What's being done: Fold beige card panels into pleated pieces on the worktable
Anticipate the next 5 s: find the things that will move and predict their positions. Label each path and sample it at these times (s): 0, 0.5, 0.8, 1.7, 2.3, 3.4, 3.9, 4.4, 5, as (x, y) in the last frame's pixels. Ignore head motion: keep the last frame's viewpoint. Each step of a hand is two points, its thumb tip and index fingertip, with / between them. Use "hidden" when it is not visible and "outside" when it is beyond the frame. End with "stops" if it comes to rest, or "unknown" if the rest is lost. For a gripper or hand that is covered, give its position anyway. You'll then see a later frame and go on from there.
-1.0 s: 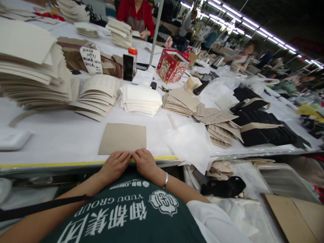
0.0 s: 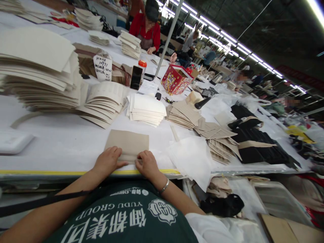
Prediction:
beige pleated card panel: (128, 146) (128, 145) (126, 144) (126, 149) (128, 150) (124, 153) stops
left hand: (126, 161)/(119, 158) (127, 161)/(121, 152) (130, 153)/(132, 147) (119, 145)/(115, 143) (128, 144)/(128, 138) (116, 138)/(114, 136) (117, 137)/(117, 136) (115, 137)/(115, 138) (114, 142)/(112, 136)
right hand: (138, 161)/(138, 159) (138, 156)/(140, 155) (135, 153)/(135, 147) (140, 148)/(142, 146) (136, 142)/(136, 140) (123, 148)/(119, 140) (123, 148)/(119, 141) (122, 149)/(118, 142) (122, 143)/(119, 139)

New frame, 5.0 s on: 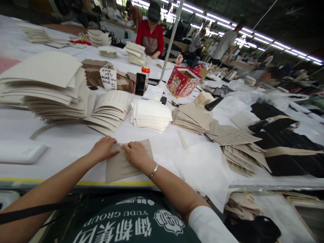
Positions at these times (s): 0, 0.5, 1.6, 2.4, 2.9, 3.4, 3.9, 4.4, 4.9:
beige pleated card panel: (129, 161) (127, 162) (129, 165) (125, 161) (133, 159) (133, 158) (133, 156) (133, 156) (130, 155)
flat cream scraper stick: (182, 139) (182, 139) (182, 139) (182, 139) (182, 139) (180, 134) (174, 128) (164, 133) (165, 151)
left hand: (117, 150)/(116, 143) (117, 152)/(115, 147) (119, 147)/(116, 149) (110, 144)/(113, 139) (131, 160)/(130, 148) unknown
right hand: (126, 151)/(123, 147) (116, 148)/(114, 147) (124, 155)/(120, 150) (131, 154)/(133, 146) (144, 153)/(148, 146) (179, 142)/(180, 140) (177, 135)/(176, 132) (164, 137)/(163, 136) (163, 139)/(164, 141)

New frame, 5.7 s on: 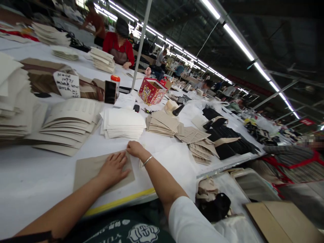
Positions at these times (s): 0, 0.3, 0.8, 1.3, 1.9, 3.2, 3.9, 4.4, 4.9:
beige pleated card panel: (103, 173) (103, 174) (106, 174) (106, 174) (100, 179) (103, 178) (106, 169) stops
flat cream scraper stick: (141, 161) (142, 158) (135, 152) (133, 163) hidden (155, 185) (139, 159) (131, 155) (112, 142)
left hand: (128, 170)/(127, 159) (131, 167)/(129, 155) (95, 188)/(94, 170) (97, 188)/(94, 171) (81, 185)/(87, 171) (129, 177)/(128, 163) (107, 186)/(106, 170) (107, 181)/(101, 163) (108, 184)/(102, 163)
right hand: (129, 150)/(129, 149) (139, 155)/(144, 153) (135, 151)/(134, 150) (130, 165)/(130, 170) unknown

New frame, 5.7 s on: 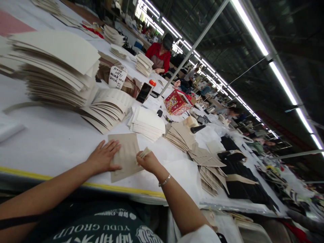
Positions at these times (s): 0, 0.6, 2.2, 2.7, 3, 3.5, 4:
beige pleated card panel: (125, 157) (125, 157) (124, 159) (130, 165) (132, 163) stops
flat cream scraper stick: (144, 153) (141, 161) (131, 140) (140, 149) (141, 144) (139, 143) (139, 155)
left hand: (120, 166)/(121, 146) (119, 170)/(120, 146) (117, 172)/(118, 146) (119, 179)/(128, 158) (124, 178)/(126, 152) stops
right hand: (139, 156)/(137, 160) (134, 162)/(133, 166) (127, 142)/(126, 145) (134, 152)/(132, 155) (135, 148)/(133, 151) (134, 147)/(131, 150) (132, 156)/(129, 159)

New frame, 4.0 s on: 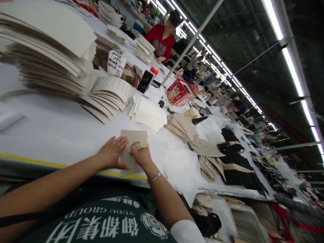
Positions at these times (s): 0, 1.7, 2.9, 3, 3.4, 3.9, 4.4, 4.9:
beige pleated card panel: (134, 153) (135, 153) (192, 123) (192, 123) (186, 124) stops
flat cream scraper stick: (141, 145) (135, 145) (213, 137) (212, 133) (201, 128) (167, 136) (173, 143) (173, 143)
left hand: (126, 168)/(128, 142) (121, 143)/(126, 136) (124, 168)/(130, 156) (124, 168)/(130, 157) (130, 138)/(134, 130) (137, 110)/(138, 110) (136, 110)/(136, 112) (116, 95)/(112, 96)
right hand: (134, 146)/(131, 149) (126, 146)/(123, 149) (201, 136)/(202, 140) (200, 131)/(201, 134) (196, 131)/(193, 133) (167, 138)/(170, 139) (151, 119)/(151, 118) (146, 111)/(144, 113)

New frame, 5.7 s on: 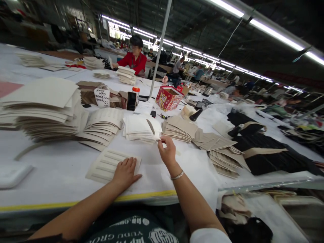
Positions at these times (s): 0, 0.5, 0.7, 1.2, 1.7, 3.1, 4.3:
cream ribbed card panel: (112, 167) (118, 186) (113, 179) (103, 174) (103, 174) (103, 174) (114, 165)
beige sheet with white back: (151, 129) (156, 142) (148, 140) (132, 163) (132, 162) (129, 182) (136, 148)
left hand: (139, 173)/(138, 161) (115, 198)/(121, 183) (120, 192)/(129, 176) (128, 173)/(130, 172) (126, 176)/(126, 183) (106, 173)/(106, 173) (123, 176)/(130, 162)
right hand: (161, 141)/(158, 140) (165, 145)/(162, 144) (155, 152)/(152, 152) (133, 173)/(131, 171) (127, 173)/(127, 175) (205, 163)/(202, 164) (148, 154)/(145, 147)

